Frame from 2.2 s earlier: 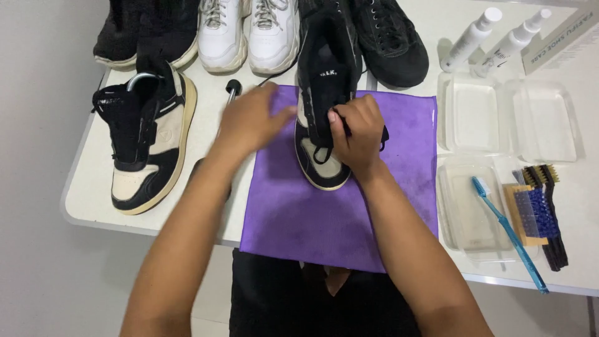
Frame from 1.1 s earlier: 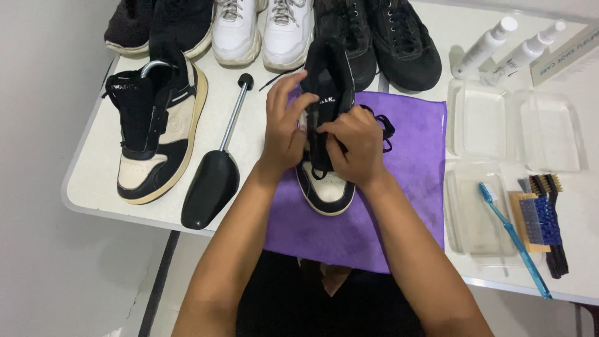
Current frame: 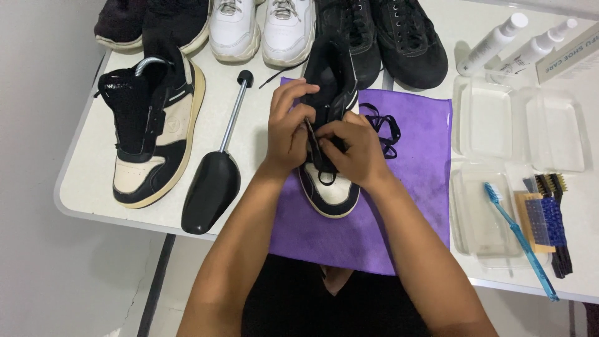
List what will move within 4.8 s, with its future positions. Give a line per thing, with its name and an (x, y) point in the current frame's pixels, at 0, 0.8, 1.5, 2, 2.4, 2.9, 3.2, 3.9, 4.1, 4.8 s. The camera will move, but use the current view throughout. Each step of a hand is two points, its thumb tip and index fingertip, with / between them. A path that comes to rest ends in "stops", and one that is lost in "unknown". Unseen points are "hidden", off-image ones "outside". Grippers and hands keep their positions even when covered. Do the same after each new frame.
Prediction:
black shoelace: (384, 130) (388, 128) (390, 128) (391, 131) (395, 135) (396, 161) (396, 156) (396, 147) (397, 144) (402, 147)
left hand: (297, 115)/(311, 126) (328, 124)/(327, 122) (324, 116)/(321, 124) (328, 115)/(325, 119) (335, 111)/(330, 115) (356, 83)/(351, 84) (356, 84)/(351, 88) (351, 74)/(346, 87) (352, 78)/(348, 90) (352, 83)/(351, 88)
right hand: (320, 142)/(317, 135) (325, 132)/(326, 124) (327, 123)/(330, 118) (329, 123)/(331, 116) (333, 120)/(335, 113) (355, 94)/(353, 87) (352, 98)/(353, 89) (350, 95)/(347, 85) (347, 98)/(348, 89) (350, 97)/(352, 92)

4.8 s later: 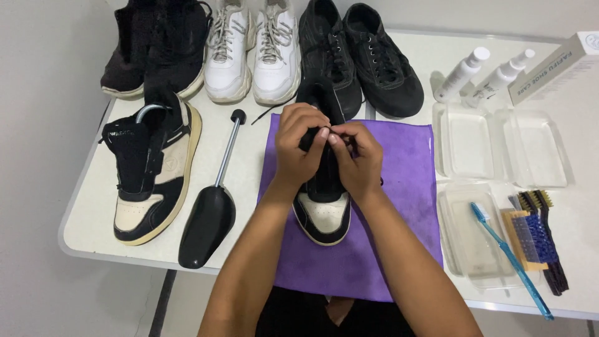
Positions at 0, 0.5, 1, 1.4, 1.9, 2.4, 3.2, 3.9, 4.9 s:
black shoelace: (381, 180) (383, 175) (380, 175) (377, 171) (378, 171) (378, 170) (380, 171) (379, 171) (366, 158)
left hand: (327, 125)/(328, 128) (332, 125)/(330, 126) (325, 129)/(322, 134) (320, 132)/(320, 139) (321, 130)/(318, 138) (325, 133)/(324, 141) (323, 132)/(323, 140) (326, 137)/(325, 143) (284, 120)/(293, 143)
right hand: (330, 135)/(332, 129) (337, 129)/(329, 129) (330, 133)/(327, 131) (330, 136)/(324, 137) (323, 139)/(327, 134) (327, 139)/(328, 139) (327, 141)/(328, 138) (335, 141)/(333, 141) (306, 179)/(310, 178)

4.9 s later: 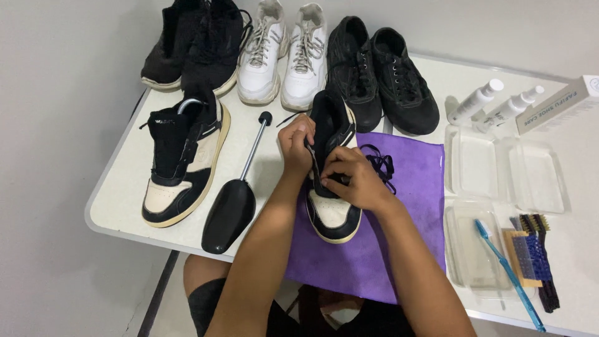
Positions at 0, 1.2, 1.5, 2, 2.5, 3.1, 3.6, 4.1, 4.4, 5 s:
right hand: (320, 180)/(324, 179) (321, 184)/(324, 185) (322, 184)/(326, 186) (323, 185)/(326, 186) (317, 193)/(329, 187) (325, 184)/(332, 188) (324, 187)/(328, 189) (325, 180)/(324, 179) (326, 181)/(323, 180) (319, 184)/(319, 183)

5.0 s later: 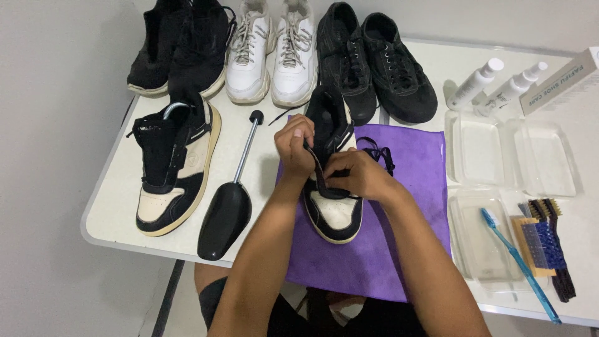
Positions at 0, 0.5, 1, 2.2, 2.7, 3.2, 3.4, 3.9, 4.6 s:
black and cream sneaker: (331, 165) (332, 163) (328, 160) (316, 143) (317, 143) (313, 143) (314, 141) (315, 136) (314, 132)
left hand: (298, 124)/(309, 147) (292, 122)/(307, 145) (284, 122)/(299, 144) (288, 143)/(302, 149) (296, 120)/(283, 100) (299, 115)/(272, 95) (298, 116)/(274, 93) (296, 106)/(275, 90) (298, 104)/(278, 94)
right hand: (319, 181)/(319, 180) (322, 178)/(320, 171) (321, 167)/(317, 165) (327, 157)/(323, 159) (324, 156)/(321, 159) (323, 159)/(320, 163) (325, 160)/(321, 163) (326, 158)/(322, 159) (323, 158)/(323, 155)

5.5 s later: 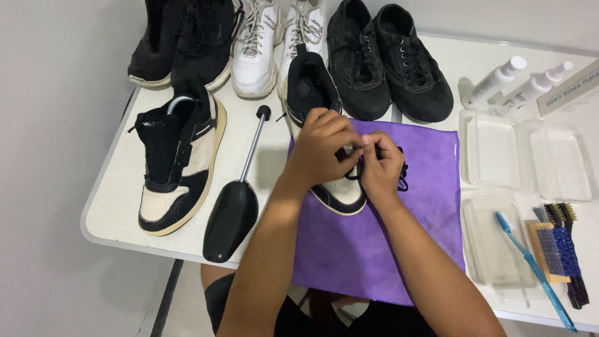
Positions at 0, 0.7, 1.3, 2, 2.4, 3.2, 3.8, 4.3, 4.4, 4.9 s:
black shoelace: (399, 168) (401, 167) (398, 167) (393, 163) (390, 163) (386, 164) stops
left hand: (364, 147)/(357, 147) (360, 138)/(350, 144) (357, 134)/(345, 144) (311, 128)/(310, 147) (296, 129)/(304, 150) (308, 132)/(306, 146) (313, 130)/(307, 146) stops
right hand: (364, 134)/(358, 147) (367, 136)/(359, 153) (352, 145)/(351, 140) (329, 160)/(328, 159) (325, 164)/(323, 165) (324, 173)/(322, 173) (320, 185)/(325, 174) (316, 181)/(325, 171) (318, 179)/(325, 172) (327, 173)/(323, 168)

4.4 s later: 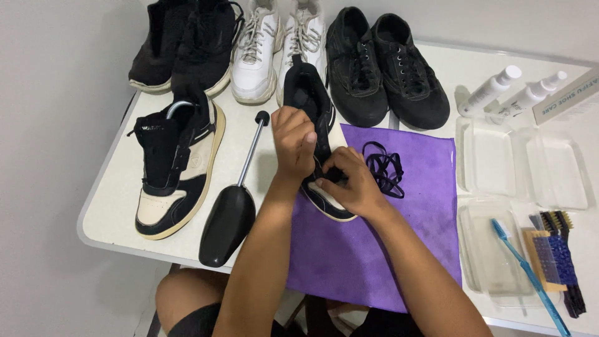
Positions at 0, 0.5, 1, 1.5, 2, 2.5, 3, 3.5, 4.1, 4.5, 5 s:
left hand: (313, 131)/(308, 149) (314, 130)/(309, 149) (304, 131)/(305, 150) (305, 130)/(305, 150) (304, 131)/(306, 150) (303, 130)/(305, 148) (299, 128)/(306, 149) (300, 130)/(303, 152) stops
right hand: (318, 181)/(324, 174) (327, 175)/(323, 169) (326, 172)/(324, 171) (321, 178)/(323, 173) (322, 177)/(322, 174) (328, 173)/(326, 168) (324, 175)/(320, 154) (323, 182)/(321, 165) (324, 179)/(321, 164) (325, 178)/(323, 142) (329, 173)/(320, 148)

